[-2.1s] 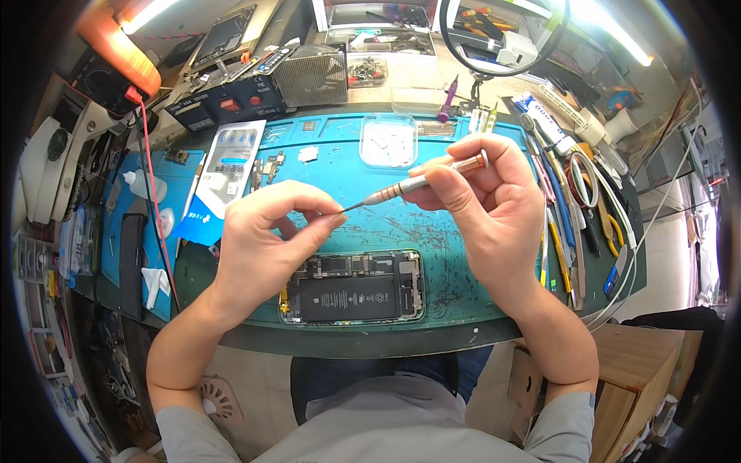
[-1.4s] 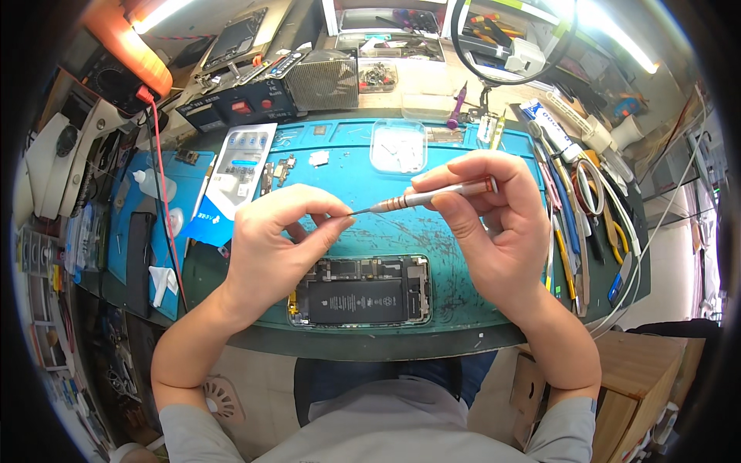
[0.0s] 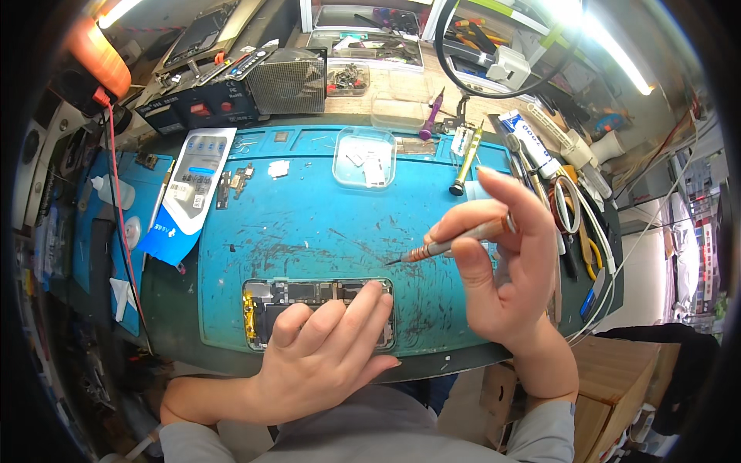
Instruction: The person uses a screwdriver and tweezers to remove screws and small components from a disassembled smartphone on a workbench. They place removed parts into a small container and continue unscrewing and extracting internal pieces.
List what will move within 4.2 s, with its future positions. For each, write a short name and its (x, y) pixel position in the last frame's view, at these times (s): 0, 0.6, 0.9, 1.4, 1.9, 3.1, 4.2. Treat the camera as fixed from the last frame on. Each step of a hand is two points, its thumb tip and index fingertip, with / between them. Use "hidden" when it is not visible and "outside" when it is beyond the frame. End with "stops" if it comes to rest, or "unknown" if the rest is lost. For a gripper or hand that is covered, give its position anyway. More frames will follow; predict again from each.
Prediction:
silver precision screwdriver with copper rings: (454, 242) (439, 272) (436, 271) (429, 275) (422, 276) (393, 285) (422, 277)
right hand: (450, 241)/(471, 172) (420, 277)/(423, 222) (413, 280)/(413, 224) (411, 284)/(401, 231) (407, 282)/(403, 234) (389, 301)/(377, 242) (423, 290)/(437, 209)

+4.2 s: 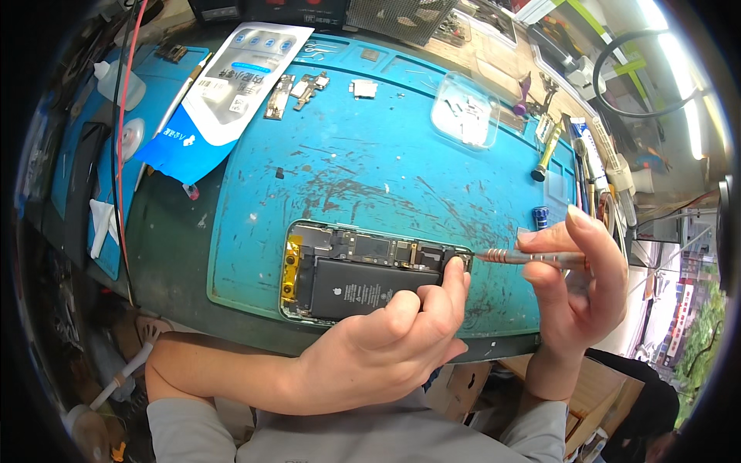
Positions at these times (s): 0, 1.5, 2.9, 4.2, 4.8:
silver precision screwdriver with copper rings: (530, 258) (555, 168) (519, 255) (542, 182) (558, 182)
left hand: (429, 334)/(445, 281) (422, 309)/(434, 279) (426, 209)/(428, 200) (426, 189)/(434, 179) (437, 191)/(436, 177)
right hand: (521, 272)/(569, 193) (564, 165)/(593, 126) (503, 258)/(519, 206) (529, 182)/(579, 122) (582, 195)/(621, 137)

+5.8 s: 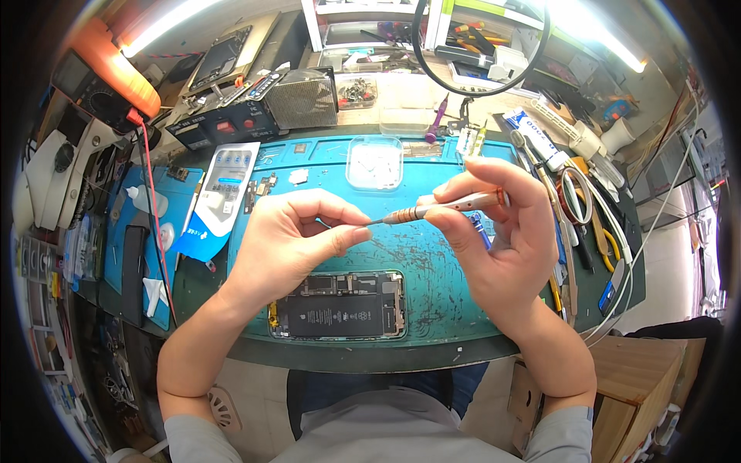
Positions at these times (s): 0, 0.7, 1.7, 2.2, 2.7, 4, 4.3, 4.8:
silver precision screwdriver with copper rings: (440, 208) (444, 204) (467, 191) (441, 250) (436, 256) (404, 270) (411, 262) (399, 264)
left hand: (360, 237)/(361, 224) (359, 235)/(359, 220) (352, 263)/(360, 221) (418, 367)/(392, 294) (417, 353)/(395, 289) (415, 344)/(392, 288) stops
right hand: (430, 215)/(465, 157) (443, 211)/(480, 160) (476, 193)/(511, 133) (425, 261)/(442, 185) (417, 264)/(425, 209) (407, 275)/(380, 232) (389, 288)/(378, 222) (388, 281)/(374, 221)

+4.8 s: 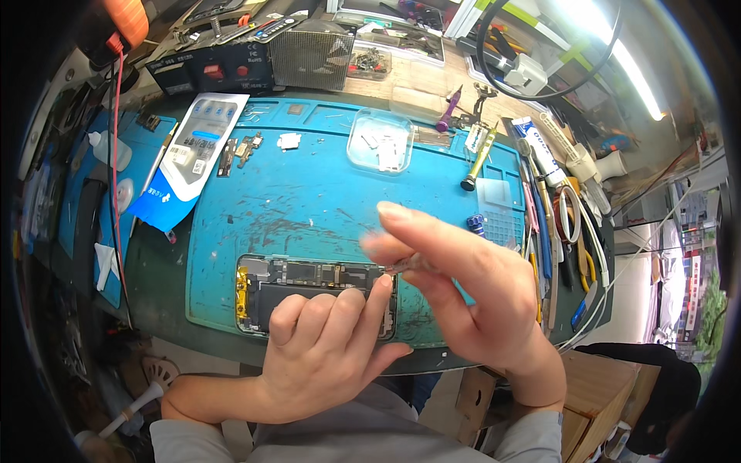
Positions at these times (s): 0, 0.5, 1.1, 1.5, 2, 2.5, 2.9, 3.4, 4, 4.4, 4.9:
silver precision screwdriver with copper rings: (411, 263) (409, 251) (427, 200) (424, 206) (427, 210) (427, 213) (423, 217) stops
left hand: (396, 345)/(378, 284) (385, 341)/(371, 302) (277, 198)/(280, 182) (331, 237)/(335, 217) (337, 234)/(337, 224) stops
right hand: (391, 280)/(393, 210) (405, 262)/(393, 201) (433, 200)/(452, 153) (435, 208)/(462, 154) (434, 213)/(466, 161) (434, 219)/(468, 164) (428, 223)/(455, 171) (420, 234)/(454, 177) (430, 224)/(461, 174) stops

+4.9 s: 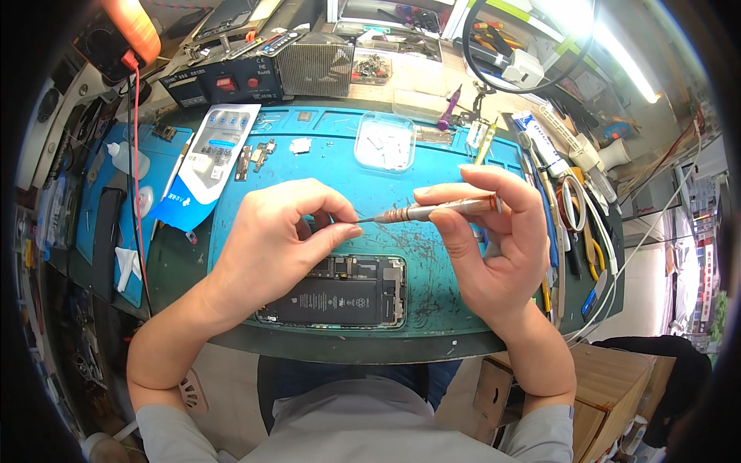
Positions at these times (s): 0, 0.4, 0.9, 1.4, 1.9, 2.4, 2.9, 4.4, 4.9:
silver precision screwdriver with copper rings: (428, 212) (438, 207) (458, 191) (499, 220) (484, 257) (476, 246) (464, 247) (446, 248) (446, 243)
left hand: (350, 232)/(346, 222) (340, 221)/(337, 213) (317, 194)/(318, 134) (373, 358)/(372, 312) (393, 355)/(389, 310) (394, 345)/(393, 292) (398, 333)/(393, 277) (393, 330)/(391, 281) (394, 333)/(394, 287)
right hand: (431, 218)/(457, 170) (441, 214)/(479, 151) (479, 199)/(514, 132) (517, 218)/(559, 130) (488, 265)/(527, 173) (477, 246)/(500, 187) (459, 249)/(480, 192) (422, 272)/(428, 200) (441, 247)/(441, 186)

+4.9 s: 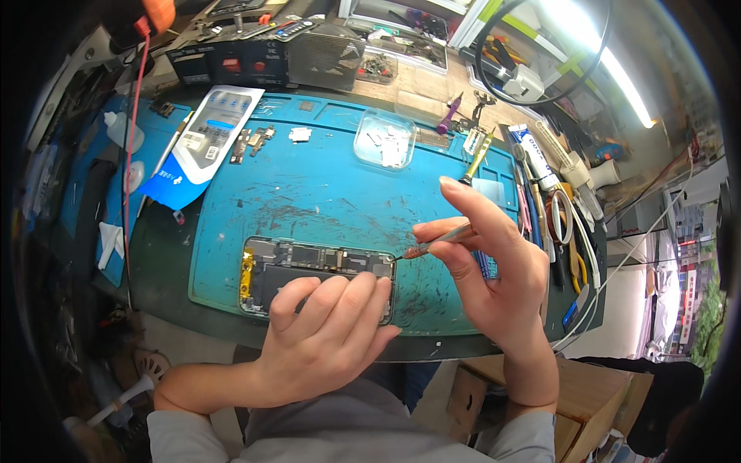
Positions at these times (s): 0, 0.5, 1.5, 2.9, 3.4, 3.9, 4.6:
silver precision screwdriver with copper rings: (440, 241) (400, 172) (400, 177) (421, 184) (426, 185) (428, 183) (431, 191)
left hand: (378, 330)/(381, 284) (289, 175)/(292, 163) (317, 195)/(314, 188) (316, 193)/(316, 179) (312, 192)/(312, 178) (315, 190)/(314, 178) (297, 191)/(303, 176)
right hand: (434, 245)/(440, 184) (409, 173)/(421, 141) (413, 182)/(432, 150) (444, 196)/(466, 172) (444, 198)/(467, 158) (448, 195)/(469, 148) (464, 206)/(485, 169)

